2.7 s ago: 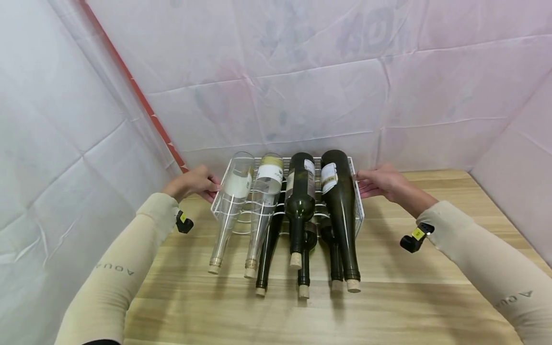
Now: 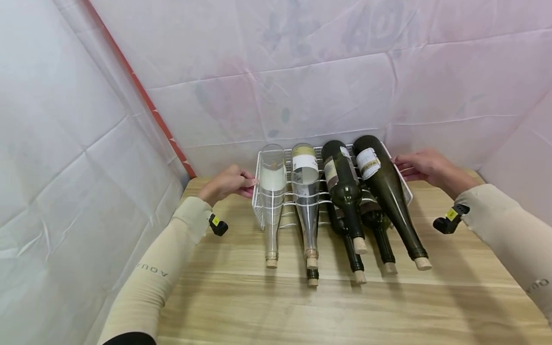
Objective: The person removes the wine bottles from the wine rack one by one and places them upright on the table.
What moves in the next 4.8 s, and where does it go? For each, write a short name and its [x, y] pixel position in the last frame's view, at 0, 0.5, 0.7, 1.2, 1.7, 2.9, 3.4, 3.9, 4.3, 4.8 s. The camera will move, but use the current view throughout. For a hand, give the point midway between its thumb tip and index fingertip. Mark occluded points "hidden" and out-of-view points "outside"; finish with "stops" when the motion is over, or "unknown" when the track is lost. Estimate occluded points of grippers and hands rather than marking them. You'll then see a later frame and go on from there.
right hand: [406, 162] [405, 161] [405, 161] [406, 160] [406, 161] [404, 161] [407, 162] [405, 158] [395, 172] [387, 175]

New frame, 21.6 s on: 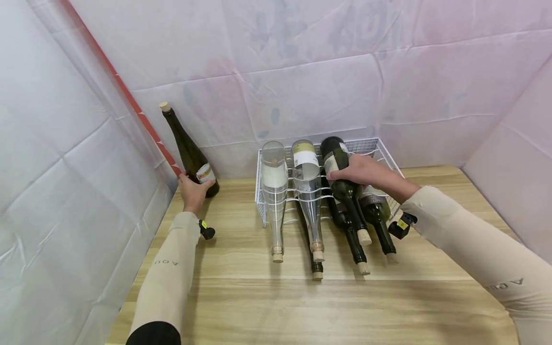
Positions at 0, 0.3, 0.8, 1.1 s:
left hand: [206, 175] [206, 174] [201, 165] [198, 164]

